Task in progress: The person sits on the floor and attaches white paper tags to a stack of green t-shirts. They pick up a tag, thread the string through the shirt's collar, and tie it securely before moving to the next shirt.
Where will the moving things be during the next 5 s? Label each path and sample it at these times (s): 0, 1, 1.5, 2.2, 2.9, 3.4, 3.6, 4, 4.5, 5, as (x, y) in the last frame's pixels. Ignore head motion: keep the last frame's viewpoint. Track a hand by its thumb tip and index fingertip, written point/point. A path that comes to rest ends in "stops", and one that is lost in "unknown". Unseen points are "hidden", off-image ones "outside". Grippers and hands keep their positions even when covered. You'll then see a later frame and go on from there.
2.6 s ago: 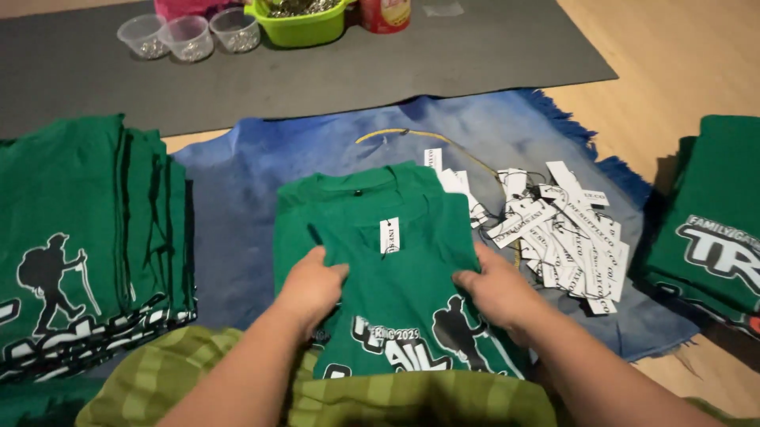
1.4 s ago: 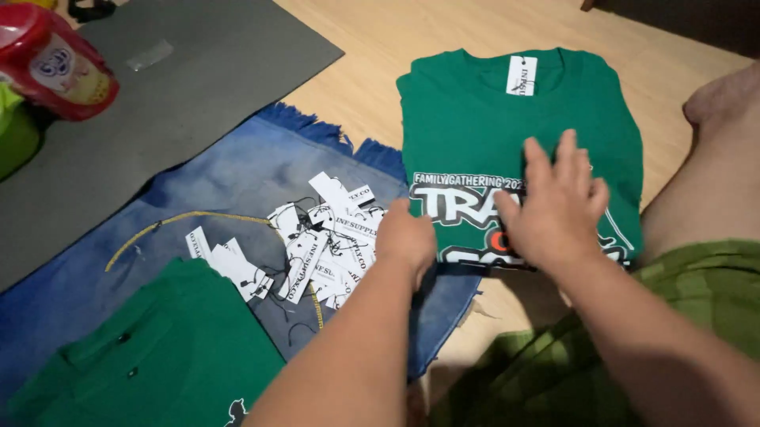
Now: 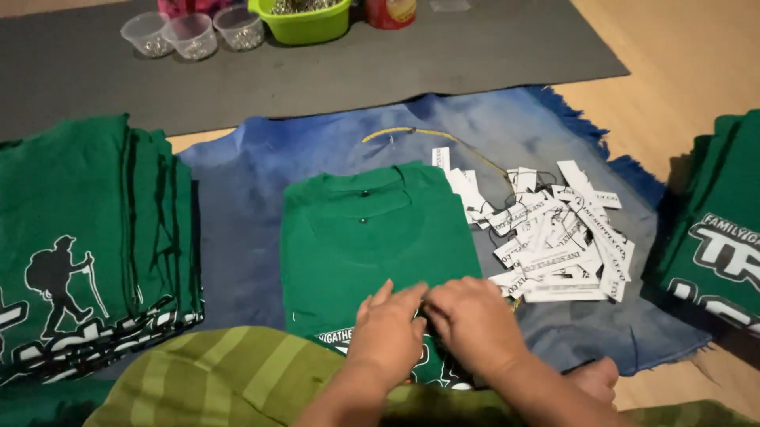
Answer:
white paper tag with black string: hidden (486, 288) (455, 296) (428, 289) (457, 329) (454, 326) (454, 323) (454, 307) (457, 309) (463, 311)
left hand: (415, 325)/(421, 290) (358, 279)/(371, 270) (373, 282)/(383, 269) (417, 308)/(417, 322) (428, 379)/(428, 354) (415, 367)/(417, 343) (423, 354)/(418, 348) (417, 353)/(416, 344) (421, 352)/(418, 349) (427, 360)/(424, 352)
right hand: (429, 312)/(431, 305) (522, 306)/(519, 302) (572, 277)/(604, 246) (433, 309)/(429, 316) (459, 293)/(457, 303) (455, 292)/(454, 304) (451, 291)/(451, 305) (455, 299)/(455, 308) (457, 303)/(458, 311) (471, 302)/(470, 311)

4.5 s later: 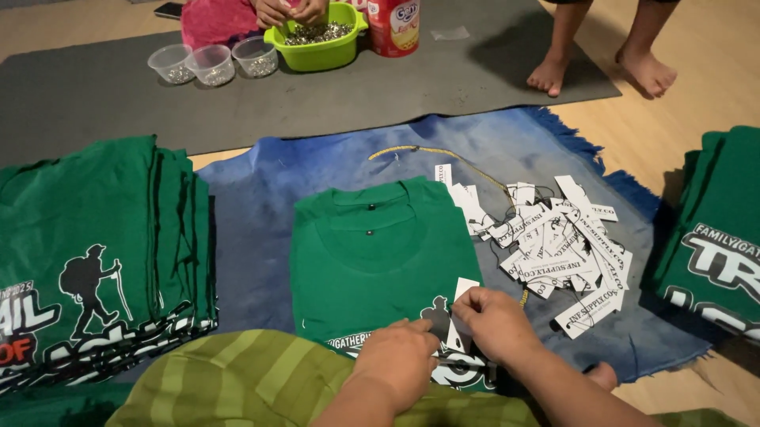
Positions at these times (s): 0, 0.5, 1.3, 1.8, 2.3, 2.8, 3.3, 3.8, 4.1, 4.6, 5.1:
folded green printed t-shirt: (387, 297) (387, 297) (392, 295) (392, 300) (400, 331) (413, 345) (408, 348) (440, 348) (436, 347) (436, 341) (430, 344)
white paper tag with black string: (461, 317) (467, 319) (465, 313) (466, 309) (490, 327) (515, 346) (515, 364) (515, 352) (513, 355) (516, 362) (515, 364)
left hand: (428, 360)/(425, 357) (434, 368)/(430, 360) (437, 354)/(429, 355) (437, 330)/(432, 332) (449, 377)/(457, 367) (478, 353)/(449, 362) (486, 376)/(451, 317) (418, 268)/(418, 264) (410, 268)/(415, 275) (411, 270)/(413, 274) (401, 260)/(406, 267)
right hand: (461, 311)/(462, 319) (474, 309)/(474, 318) (465, 310)/(468, 320) (452, 272)/(453, 280) (451, 295)/(454, 303) (473, 272)/(471, 278) (452, 282)/(450, 287) (463, 282)/(459, 291) (446, 276)/(447, 286) (451, 286)/(448, 292) (443, 281)/(441, 285)

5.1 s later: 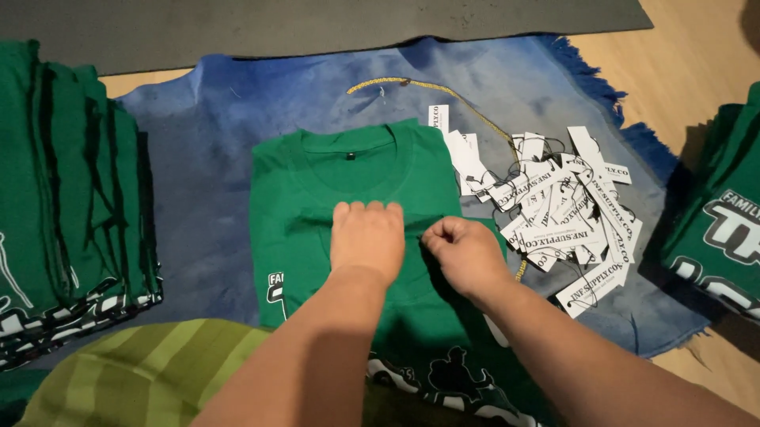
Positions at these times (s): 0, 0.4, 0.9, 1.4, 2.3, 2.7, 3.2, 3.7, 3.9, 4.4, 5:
folded green printed t-shirt: (416, 318) (410, 320) (404, 323) (405, 324) (403, 322) stops
left hand: (384, 217)/(389, 225) (386, 247)/(383, 238) (376, 254)/(381, 238) (374, 255)/(382, 243) (385, 244)/(390, 229) (394, 255)/(392, 226) (386, 250)/(388, 224) (393, 249)/(395, 235) (392, 251)/(393, 237) (389, 250)/(391, 237) (387, 246)/(388, 237)
right hand: (429, 242)/(426, 246) (428, 247)/(423, 250) (427, 249)/(422, 253) (428, 249)/(423, 253) (427, 243)/(422, 245) (415, 243)/(412, 245) (411, 247)/(408, 248) (411, 246)/(408, 248) (411, 245)/(407, 246) (408, 246)/(407, 247) (404, 245)/(399, 246)

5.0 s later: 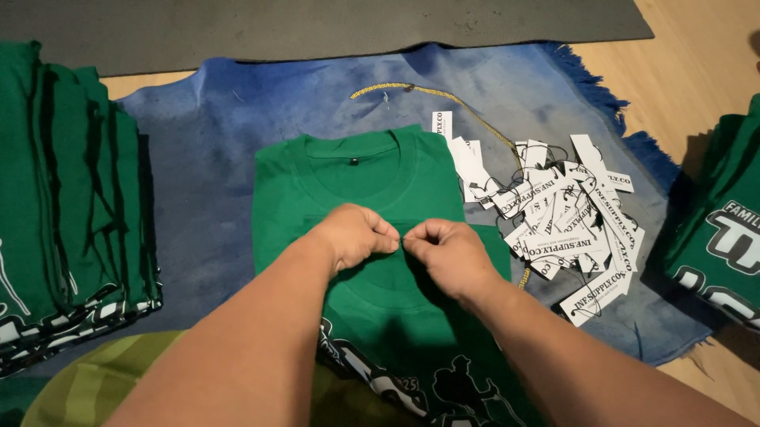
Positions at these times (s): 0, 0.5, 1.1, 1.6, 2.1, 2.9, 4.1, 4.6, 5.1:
left hand: (394, 248)/(394, 239) (394, 248)/(392, 237) (396, 245)/(395, 231) (396, 245)/(395, 229) (391, 249)/(395, 229) (392, 247)/(394, 228) stops

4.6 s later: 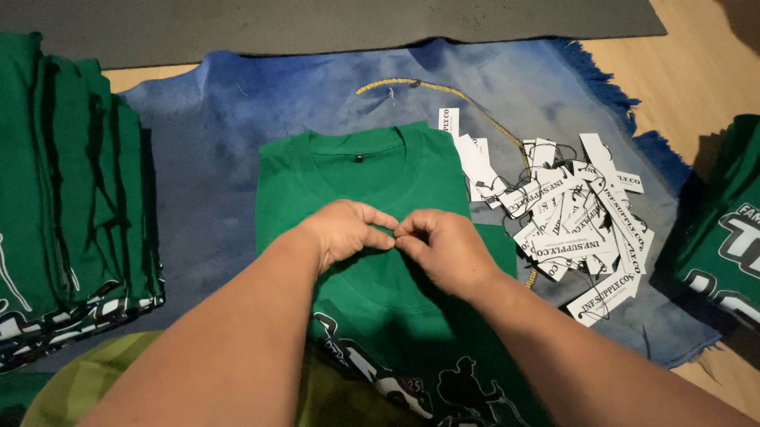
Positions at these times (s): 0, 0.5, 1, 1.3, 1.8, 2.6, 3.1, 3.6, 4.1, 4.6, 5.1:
left hand: (390, 246)/(395, 223) (397, 246)/(397, 219) (393, 241)/(397, 221) (390, 240)/(394, 220) (392, 239)/(390, 216) (393, 239)/(388, 216) (394, 239)/(386, 215) (388, 244)/(388, 216) (382, 241)/(380, 211) (388, 229)/(380, 241) (387, 242)/(390, 250)

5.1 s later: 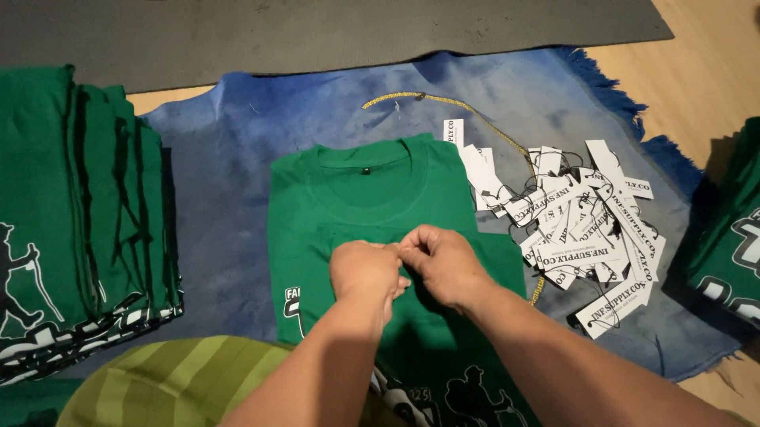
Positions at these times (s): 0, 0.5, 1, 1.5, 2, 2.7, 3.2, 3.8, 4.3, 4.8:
left hand: (391, 248)/(395, 256) (390, 246)/(390, 252) (388, 249)/(390, 255) (388, 252)/(390, 256) (386, 252)/(388, 255) (385, 250)/(385, 256) (392, 255)/(397, 258) (389, 256)/(397, 257) (390, 255)/(390, 255) (364, 249)/(370, 247)

